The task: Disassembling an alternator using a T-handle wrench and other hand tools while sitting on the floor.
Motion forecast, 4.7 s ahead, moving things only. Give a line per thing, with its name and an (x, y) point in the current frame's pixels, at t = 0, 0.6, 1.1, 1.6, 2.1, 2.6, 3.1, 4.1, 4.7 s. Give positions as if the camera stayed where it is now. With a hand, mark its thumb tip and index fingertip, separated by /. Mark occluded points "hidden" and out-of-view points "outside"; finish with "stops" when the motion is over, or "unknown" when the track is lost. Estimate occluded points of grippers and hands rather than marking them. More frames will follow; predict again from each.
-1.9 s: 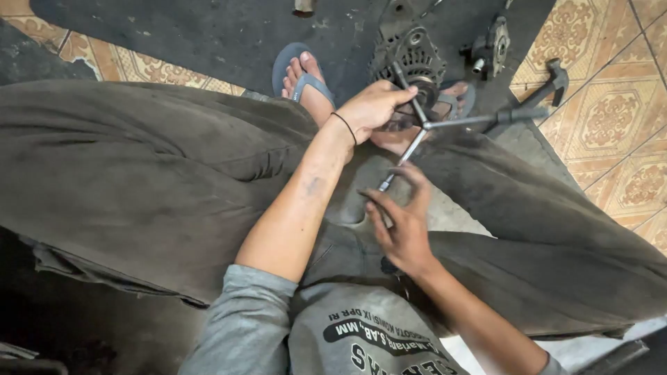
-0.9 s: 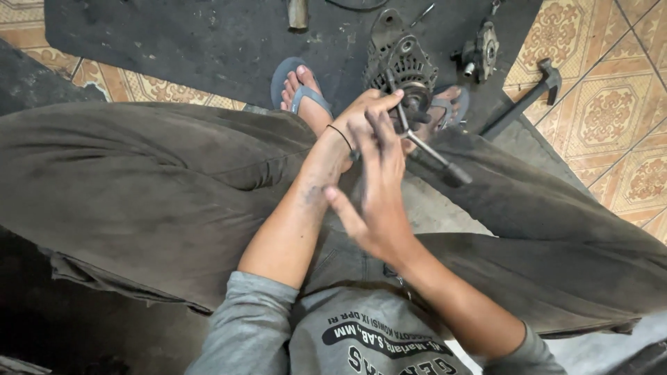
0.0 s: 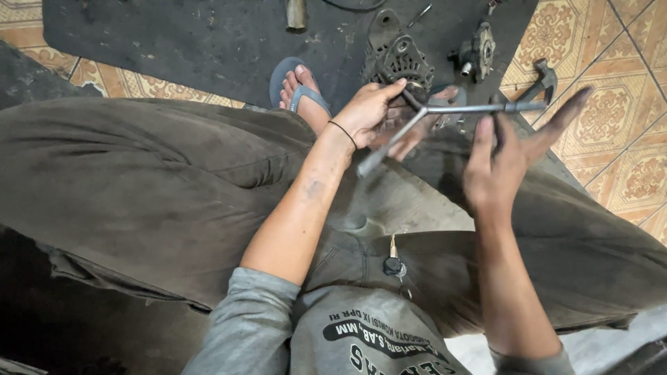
Y-shaped three-way socket wrench: (424, 109) (409, 138) (423, 123) (421, 124) (418, 116) (428, 112) (426, 118) (417, 122) (407, 126)
left hand: (401, 78)/(404, 91) (402, 87)/(399, 99) (406, 80)/(407, 93) (402, 75)/(402, 88) (420, 83)/(405, 97) (413, 86)/(411, 89) (416, 86)/(406, 94) (415, 92)/(402, 101) (402, 86)/(388, 91)
right hand: (483, 117)/(481, 107) (356, 202)/(353, 167) (426, 166)/(437, 148) (428, 118)/(421, 120) (413, 125)/(414, 104) (418, 123)/(444, 95) (443, 106)/(416, 125) (407, 147)/(404, 133) (428, 143)/(419, 101)

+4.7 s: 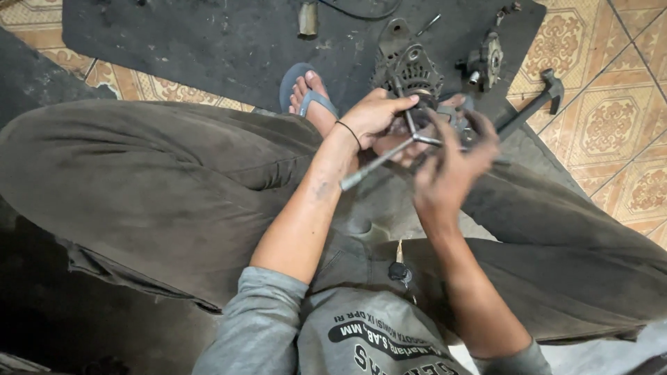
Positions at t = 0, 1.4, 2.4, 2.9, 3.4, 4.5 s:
Y-shaped three-way socket wrench: (415, 138) (428, 133) (427, 143) (427, 127) (429, 129) (421, 139)
left hand: (410, 99)/(396, 103) (419, 96)/(410, 102) (417, 99)/(403, 103) (410, 87)/(411, 100) (410, 96)/(404, 112) (413, 89)/(408, 101)
right hand: (435, 154)/(426, 113) (411, 176)/(403, 167) (373, 183)/(379, 168) (454, 155)/(471, 142) (343, 177)/(351, 141) (425, 183)/(431, 186)

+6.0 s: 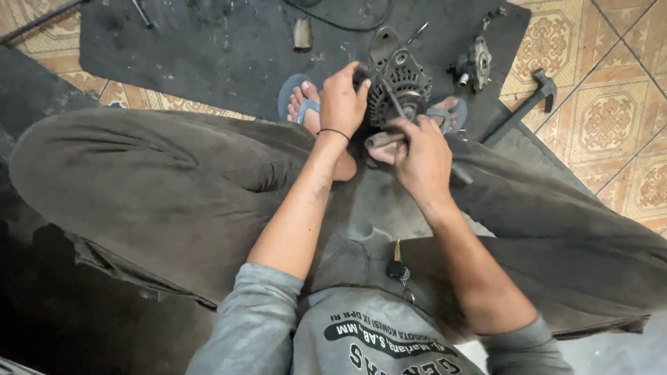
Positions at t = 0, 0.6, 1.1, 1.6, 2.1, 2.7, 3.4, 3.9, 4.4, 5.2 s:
Y-shaped three-way socket wrench: (409, 129) (449, 151) (438, 158) (440, 162) (425, 176) (410, 168) (413, 167) (411, 171) (414, 168) (398, 169)
gray metal alternator: (398, 85) (401, 92) (405, 110) (398, 119) (396, 116) (372, 96) (372, 91) (390, 91) (396, 99) (399, 96)
left hand: (370, 82)/(357, 68) (378, 93)/(381, 88) (362, 88)/(369, 73) (343, 125)/(408, 74) (365, 136)/(407, 74) (402, 149)/(405, 146) (396, 151)/(403, 139) (399, 150)/(408, 142) (395, 153)/(408, 143) (384, 147)/(396, 136)
right hand: (399, 145)/(391, 127) (450, 155)/(442, 146) (436, 155)/(434, 147) (444, 156)/(440, 151) (411, 187)/(408, 179) (425, 198)/(443, 189) (437, 187)/(451, 176) (367, 237)/(364, 204) (385, 203)/(410, 147) (363, 250)/(369, 223)

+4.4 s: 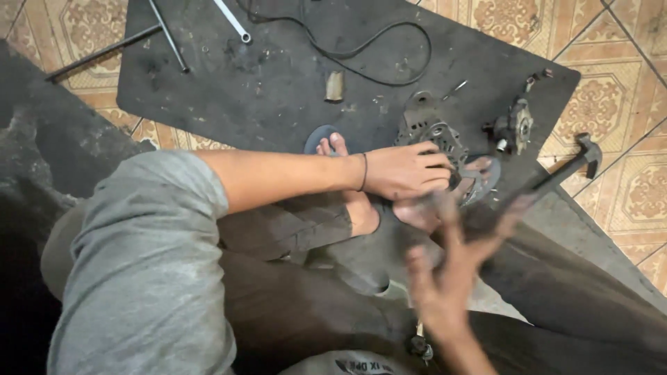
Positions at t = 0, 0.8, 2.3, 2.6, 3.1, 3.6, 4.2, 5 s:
Y-shaped three-way socket wrench: (446, 214) (428, 211) (435, 212) (426, 212) (430, 212) (421, 224) (480, 248) (485, 250)
gray metal alternator: (430, 140) (434, 137) (430, 131) (434, 134) (432, 132) (430, 153) (422, 136) (418, 144)
left hand: (426, 194)/(441, 184) (414, 186)/(428, 176) (420, 186)/(430, 174) (417, 185)/(424, 175) (430, 183)/(425, 172) (407, 155)/(418, 149) (444, 189)/(447, 178) (435, 126)/(433, 107)
right hand: (411, 251)/(443, 192) (383, 295)/(392, 265) (462, 251)/(473, 233) (376, 264)/(396, 218) (415, 212)/(438, 195) (417, 240)/(401, 215) (472, 255)/(469, 243) (480, 249)/(484, 230)

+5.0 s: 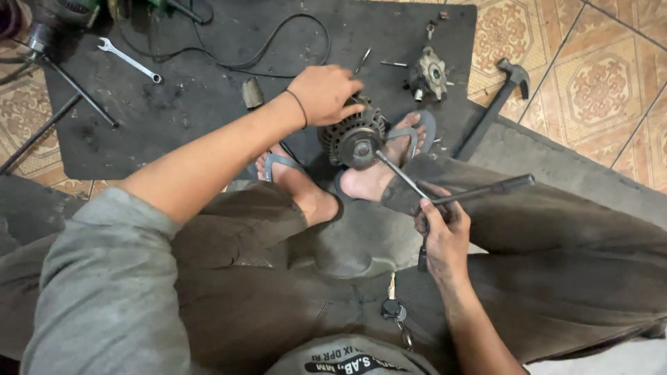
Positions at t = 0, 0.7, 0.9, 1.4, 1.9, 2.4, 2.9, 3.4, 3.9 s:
Y-shaped three-way socket wrench: (430, 203) (465, 202) (477, 169) (399, 93) (377, 102) (418, 93) (416, 124) (421, 124) (425, 123)
gray metal alternator: (351, 127) (354, 125) (350, 122) (339, 102) (325, 110) (324, 112) (321, 107) (332, 108) (332, 112)
left hand: (358, 106)/(352, 90) (338, 101)/(314, 97) (324, 107)/(305, 106) (313, 106)/(296, 117) (295, 100)/(280, 115) (308, 89)/(286, 100) (293, 83)/(271, 96) (320, 70)/(307, 78) (318, 82)/(311, 80)
right hand: (425, 204)/(424, 185) (459, 200)/(459, 182) (465, 166)/(468, 156) (360, 100)/(385, 91) (345, 110)/(370, 97) (412, 86)/(413, 82) (403, 121)/(413, 124) (408, 117)/(414, 130) (411, 117)/(414, 130)

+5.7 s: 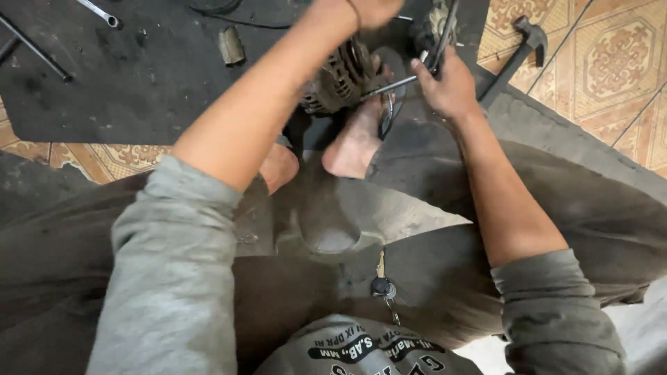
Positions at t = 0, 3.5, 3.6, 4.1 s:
Y-shaped three-way socket wrench: (429, 73) (450, 28) (453, 28) (439, 38)
right hand: (418, 65)/(431, 59) (453, 14)/(464, 19) (455, 12)/(467, 12) (446, 12)/(458, 8)

